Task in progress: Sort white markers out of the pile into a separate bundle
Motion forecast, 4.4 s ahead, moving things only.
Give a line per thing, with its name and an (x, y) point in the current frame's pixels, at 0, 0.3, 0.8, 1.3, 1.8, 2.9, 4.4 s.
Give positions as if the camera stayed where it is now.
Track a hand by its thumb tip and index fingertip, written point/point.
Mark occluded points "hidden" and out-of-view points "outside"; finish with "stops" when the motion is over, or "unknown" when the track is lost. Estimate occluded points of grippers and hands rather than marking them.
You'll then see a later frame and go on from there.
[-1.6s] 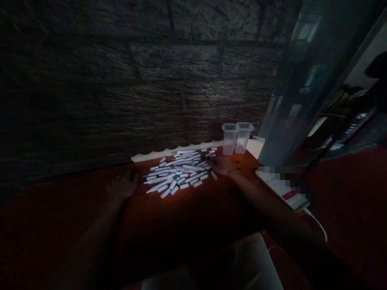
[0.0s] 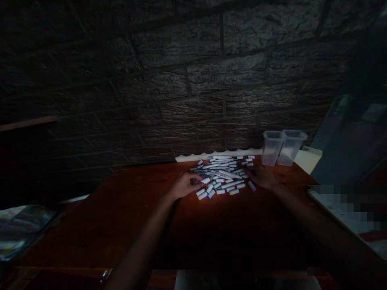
white marker: (203, 181) (185, 174) (166, 173) (163, 176) (159, 180) stops
white marker: hidden (197, 181) (197, 181) (197, 181) (200, 180) (203, 176) (186, 171)
left hand: (204, 184)/(204, 183) (190, 169)/(188, 169) (169, 173)/(165, 174) (166, 172)/(164, 172) (202, 183)/(204, 182) (200, 182)/(204, 174) (186, 174)/(187, 172)

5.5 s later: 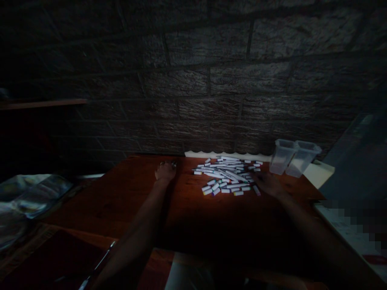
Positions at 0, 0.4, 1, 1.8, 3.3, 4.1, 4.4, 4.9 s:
left hand: (175, 166)/(171, 166) (174, 166)/(169, 164) (173, 167)/(171, 168) (174, 166)/(170, 167) (177, 165)/(172, 166) (177, 165)/(172, 166) (187, 162)/(185, 160) (213, 180)/(213, 181)

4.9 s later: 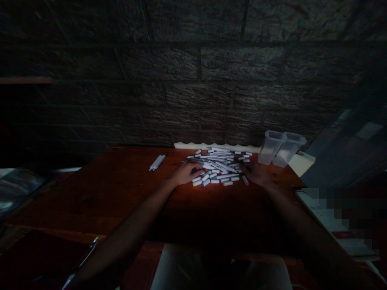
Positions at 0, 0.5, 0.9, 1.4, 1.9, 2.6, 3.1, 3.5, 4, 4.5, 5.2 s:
left hand: (203, 172)/(203, 173) (202, 171)/(203, 171) (201, 163)/(202, 156) (197, 159)/(199, 149) (195, 156)/(199, 153) (197, 162)/(201, 156) (197, 168)/(201, 165) (199, 172)/(201, 170) (202, 175)/(200, 174) (203, 175)/(202, 174) (206, 175)/(203, 172)

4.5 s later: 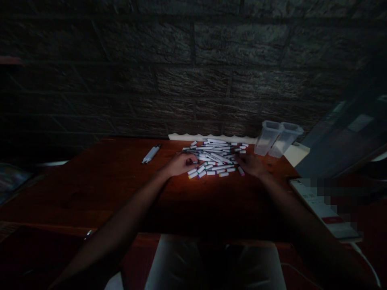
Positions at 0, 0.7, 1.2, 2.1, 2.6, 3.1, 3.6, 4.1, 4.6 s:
white marker: hidden hidden hidden hidden hidden (202, 158) (202, 158) (199, 161) (196, 146)
white cap with yellow end: (193, 175) (194, 177) (193, 182) stops
white marker cap: (192, 171) (192, 173) (189, 178) (185, 180) stops
left hand: (198, 167)/(197, 165) (201, 166)/(198, 164) (201, 172)/(198, 169) (201, 169)/(200, 165) (201, 171)/(200, 166) (197, 163)/(197, 161) (196, 160)/(197, 157) (196, 163)/(198, 162) (191, 148)/(193, 145)

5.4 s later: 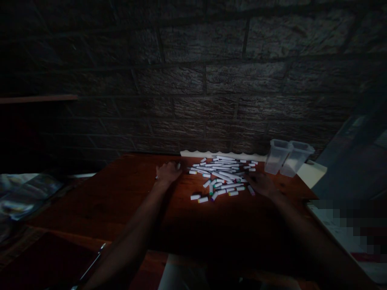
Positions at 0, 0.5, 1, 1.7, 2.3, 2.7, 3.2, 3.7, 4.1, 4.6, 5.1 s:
white marker: (179, 166) (175, 165) (172, 165) (173, 165) (173, 164) (169, 170) stops
white marker: hidden hidden hidden hidden hidden hidden (200, 174) (200, 173) (184, 166) (181, 171) (181, 171)
white marker cap: (193, 172) (193, 172) (193, 172) (193, 172) (193, 172) (183, 176) (170, 180) (153, 186) (192, 187) stops
left hand: (180, 169)/(177, 168) (176, 166)/(173, 166) (174, 166)/(172, 166) (174, 166)/(171, 167) (175, 165)/(172, 164) (197, 173)/(200, 171) (198, 176)/(202, 174) (198, 175)/(201, 172) (183, 167)/(181, 169) (140, 171)/(125, 168) (177, 197)/(177, 183)

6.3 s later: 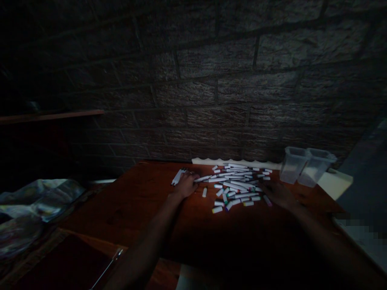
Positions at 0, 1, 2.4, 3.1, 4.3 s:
white marker: (201, 179) (201, 179) (187, 174) stops
left hand: (196, 184)/(200, 181) (195, 179)/(200, 177) (187, 177)/(186, 175) stops

